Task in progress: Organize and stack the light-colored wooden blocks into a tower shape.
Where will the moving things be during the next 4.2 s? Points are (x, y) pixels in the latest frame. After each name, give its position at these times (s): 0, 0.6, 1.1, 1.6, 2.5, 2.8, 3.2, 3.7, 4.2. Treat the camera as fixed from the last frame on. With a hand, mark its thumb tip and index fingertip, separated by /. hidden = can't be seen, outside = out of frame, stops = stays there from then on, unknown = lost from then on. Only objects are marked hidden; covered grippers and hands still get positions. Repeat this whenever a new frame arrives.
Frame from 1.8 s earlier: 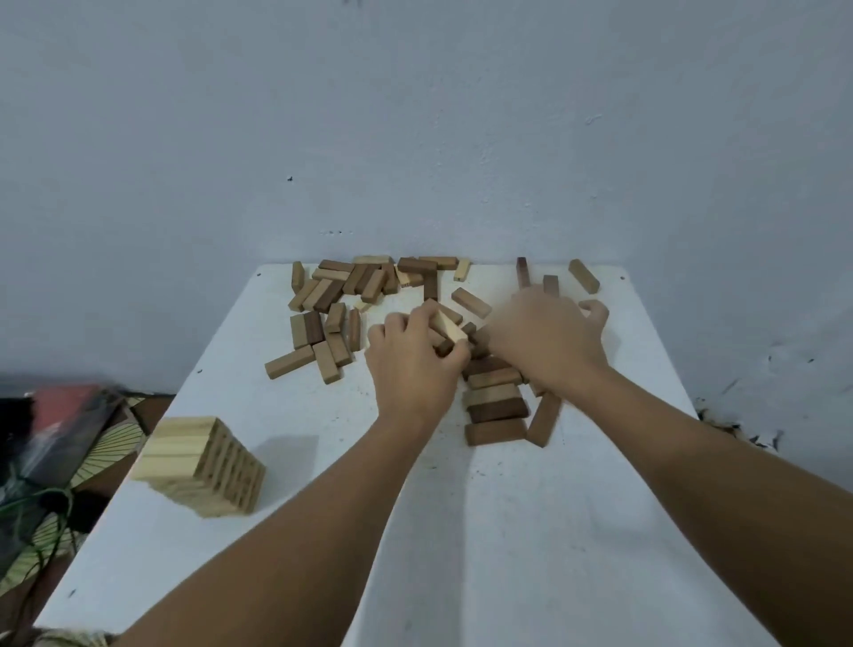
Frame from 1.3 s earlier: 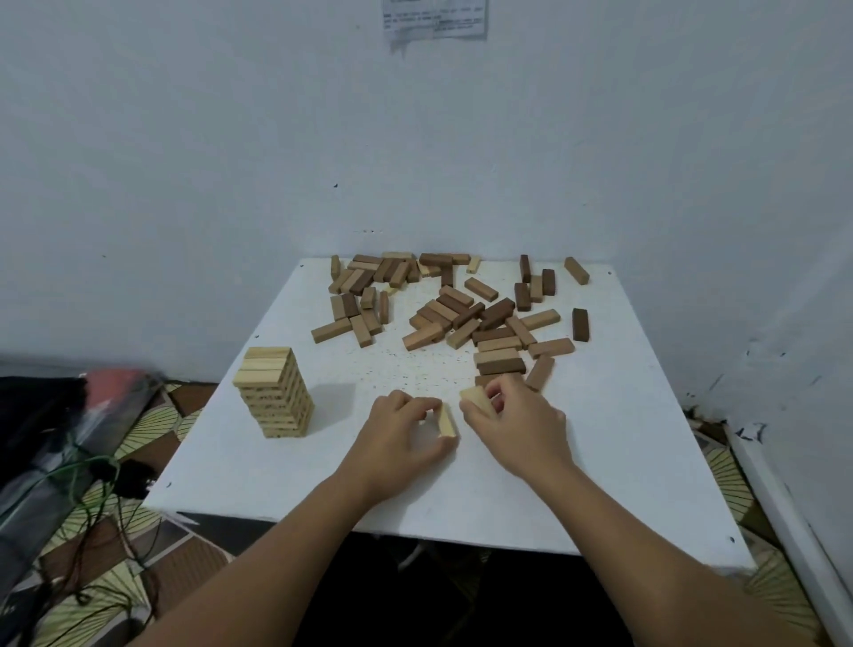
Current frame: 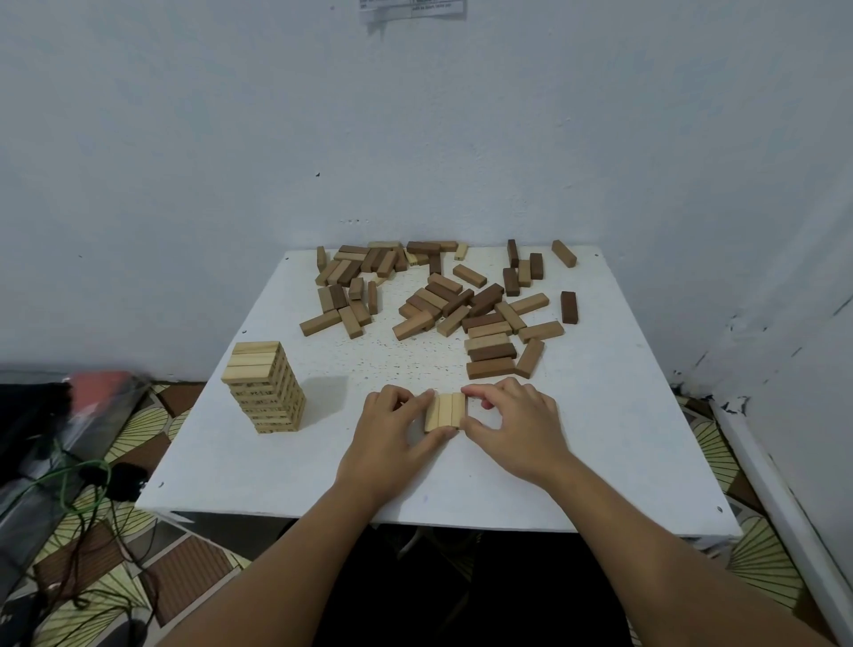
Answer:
three light wooden blocks: (445, 411) (446, 411) (445, 411) (445, 412) (365, 307) (266, 316) (237, 344) (251, 354) (250, 355)
left hand: (452, 424)/(430, 384) (436, 432)/(424, 374) (433, 434)/(433, 393) (441, 428)/(442, 392) (357, 333)/(367, 282) (254, 339)/(263, 288) (221, 365)/(233, 321) (230, 381)/(248, 327) (227, 386)/(242, 337)
right hand: (462, 408)/(463, 382) (457, 428)/(460, 376) (453, 422)/(455, 380) (444, 423)/(450, 382) (362, 332)/(368, 279) (261, 341)/(269, 288) (232, 363)/(242, 319) (241, 376)/(256, 329) (245, 382)/(262, 333)

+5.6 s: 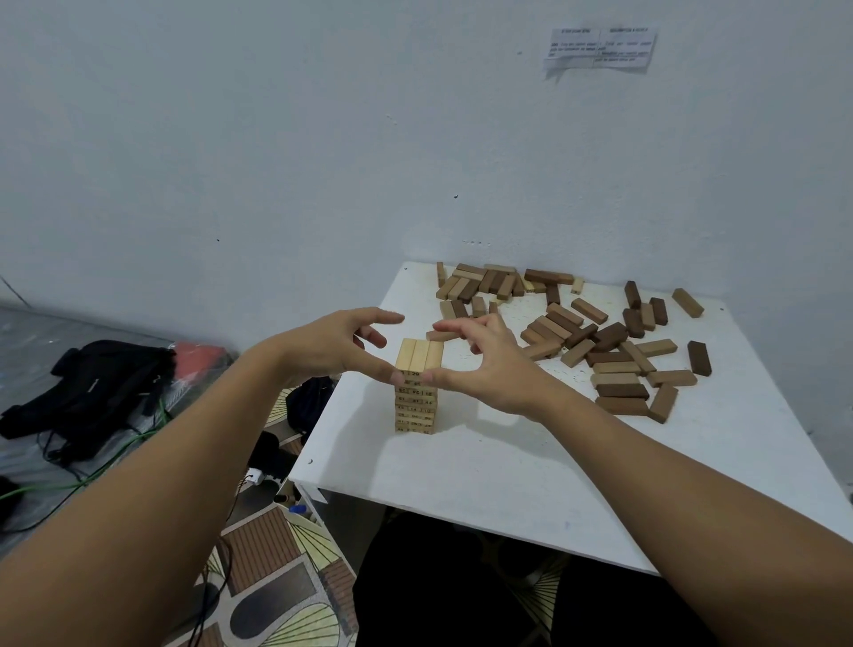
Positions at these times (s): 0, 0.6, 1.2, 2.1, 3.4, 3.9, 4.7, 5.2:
three light wooden blocks: hidden hidden hidden (537, 284) (535, 299) (537, 302) (573, 293) (615, 395)
left hand: (402, 382)/(406, 322) (543, 320)/(518, 274) (544, 298)/(524, 291) (517, 304)/(507, 303) (509, 307)/(506, 301) (510, 306)/(506, 300) (514, 299)/(514, 294) (557, 376)/(550, 369)
right hand: (424, 372)/(433, 327) (602, 359)/(594, 339) (598, 304)/(592, 293) (566, 298)/(575, 286) (541, 310)/(533, 285) (539, 313)/(529, 283) (565, 293)/(582, 291) (610, 396)/(634, 402)

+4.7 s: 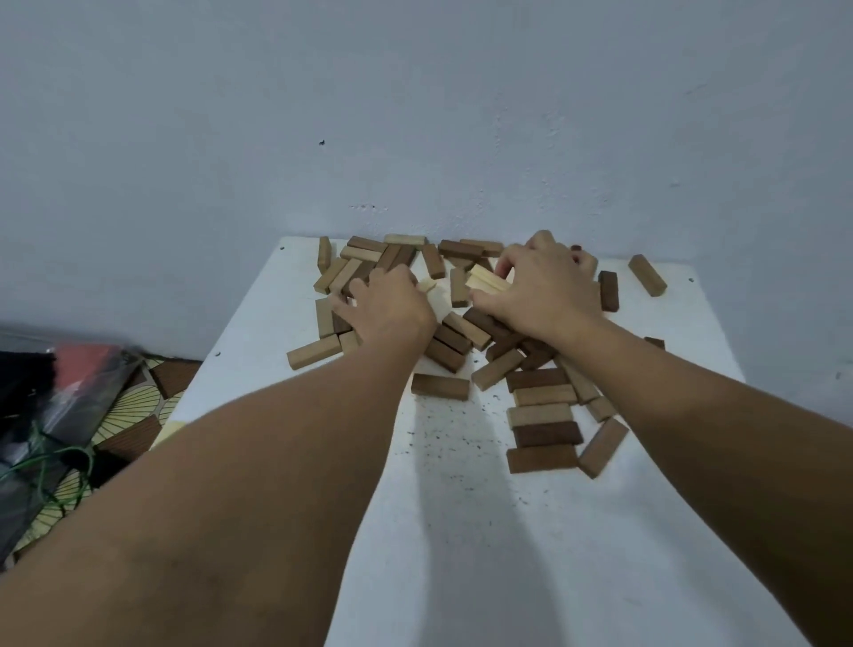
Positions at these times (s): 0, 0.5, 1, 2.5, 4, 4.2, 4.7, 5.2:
three light wooden blocks: (486, 282) (526, 458) (493, 544) (479, 566) (468, 560) stops
left hand: (409, 293)/(412, 283) (438, 435)/(432, 420) (456, 562)/(447, 520) (503, 624)/(460, 545) (465, 584)/(425, 575) (467, 583)/(428, 578) (470, 585)/(429, 578) (456, 637)/(436, 502)
right hand: (470, 287)/(498, 279) (509, 470)/(548, 469) (546, 551)/(533, 557) (520, 572)/(518, 521) (502, 575)/(498, 522) (502, 575)/(498, 522) (498, 575)/(497, 523) (495, 576)/(495, 484)

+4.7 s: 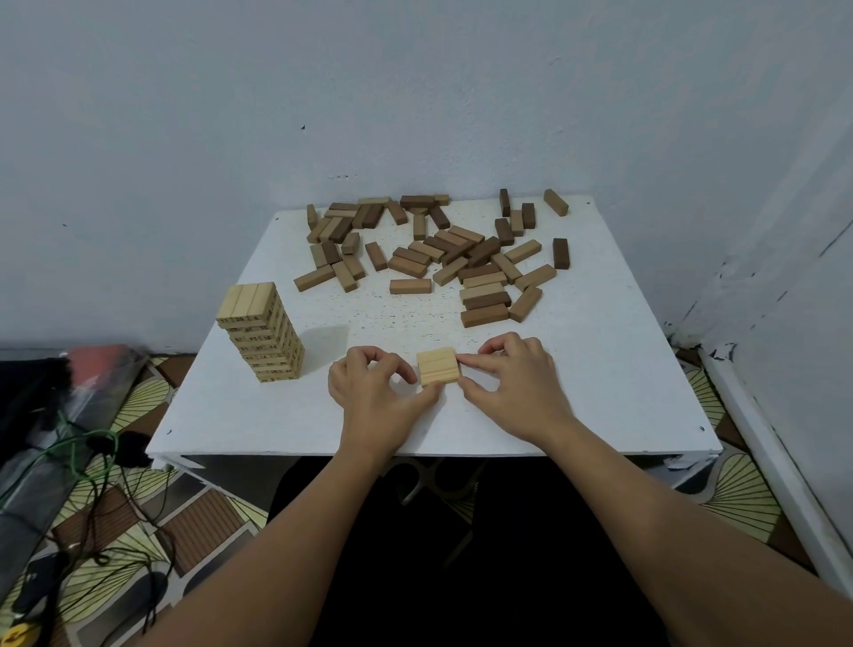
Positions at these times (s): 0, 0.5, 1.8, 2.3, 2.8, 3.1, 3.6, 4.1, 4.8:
three light wooden blocks: (439, 367) (439, 365) (250, 277) (240, 295) stops
left hand: (442, 382)/(414, 382) (432, 393)/(414, 342) (234, 298)/(239, 252) (221, 313)/(225, 272) (225, 324)/(234, 275) (226, 323)/(233, 279) (169, 246)/(195, 253) (166, 250)/(237, 266) (166, 258)/(234, 265)
right hand: (459, 372)/(456, 349) (458, 375)/(453, 325) (260, 301)/(266, 257) (250, 313)/(254, 275) (250, 313)/(253, 276) (249, 314)/(251, 274) (275, 259)/(283, 238) (245, 265)/(250, 273) (271, 279)/(260, 272)

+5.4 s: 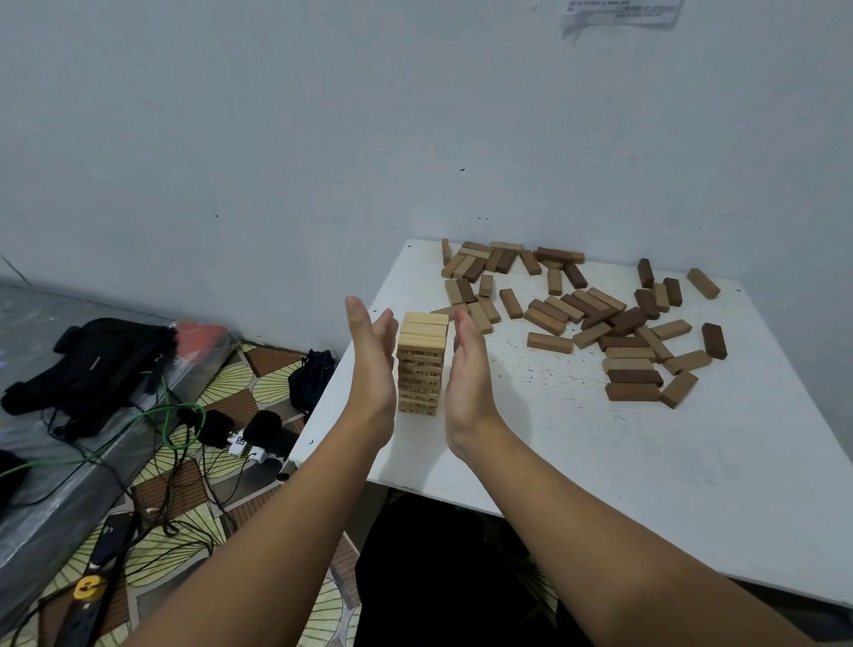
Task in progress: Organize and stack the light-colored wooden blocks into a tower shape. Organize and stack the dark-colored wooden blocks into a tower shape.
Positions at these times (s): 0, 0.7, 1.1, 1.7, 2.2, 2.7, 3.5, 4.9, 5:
medium-brown wooden block: (678, 388) (678, 388) (678, 388) (678, 388) (678, 388) (678, 388) (678, 388) (694, 403) (694, 404)
left hand: (357, 291)/(395, 308) (354, 307)/(399, 315) (373, 309)/(407, 306) (370, 323)/(417, 326) (358, 322)/(392, 320) (369, 333)/(444, 344) (368, 339)/(435, 349) (636, 413)/(629, 392) (631, 412)/(626, 398)
right hand: (462, 327)/(438, 312) (460, 337)/(418, 335) (444, 319)/(423, 316) (448, 319)/(425, 316) (455, 321)/(423, 314) (455, 347)/(401, 341) (456, 359)/(407, 355) (697, 441)/(683, 411) (700, 442)/(686, 414)

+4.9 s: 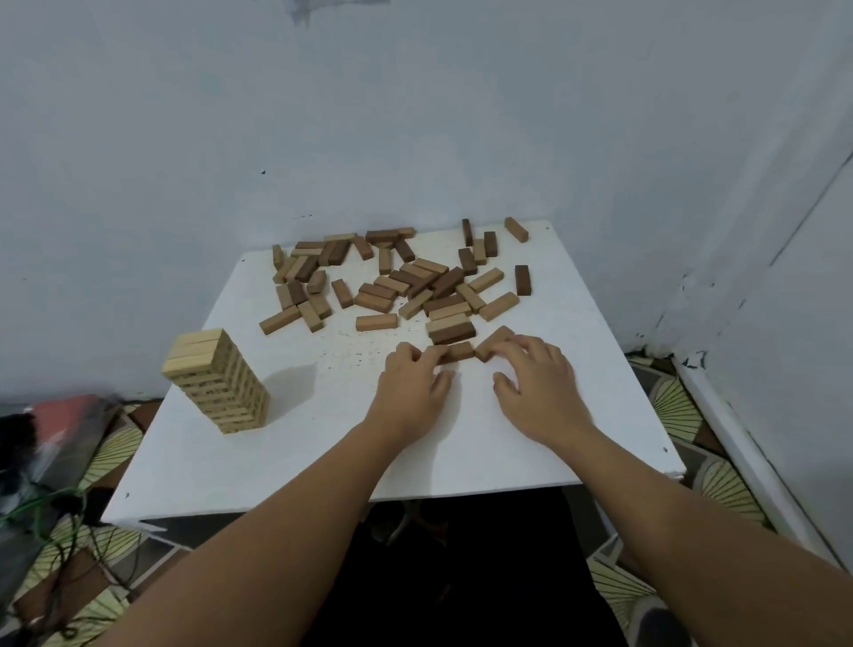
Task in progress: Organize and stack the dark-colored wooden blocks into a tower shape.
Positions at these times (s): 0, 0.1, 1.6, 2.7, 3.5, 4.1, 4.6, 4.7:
brown wooden block: (454, 352) (451, 356) (453, 379) (462, 377) (519, 388) (591, 398) stops
medium-brown wooden block: (494, 343) (496, 342) (488, 364) (482, 371) (548, 384) (632, 399) stops
dark brown wooden block: (452, 334) (452, 334) (429, 350) (445, 380) (498, 387) (568, 397) stops
left hand: (446, 367)/(444, 349) (442, 367)/(441, 355) (429, 359)/(423, 355) (462, 406)/(448, 357) (524, 411)/(511, 367) (598, 426)/(577, 376) stops
right hand: (501, 376)/(487, 353) (503, 376)/(489, 355) (467, 398)/(462, 366) (484, 396)/(468, 346) (527, 407)/(517, 360) (602, 422)/(589, 369) stops

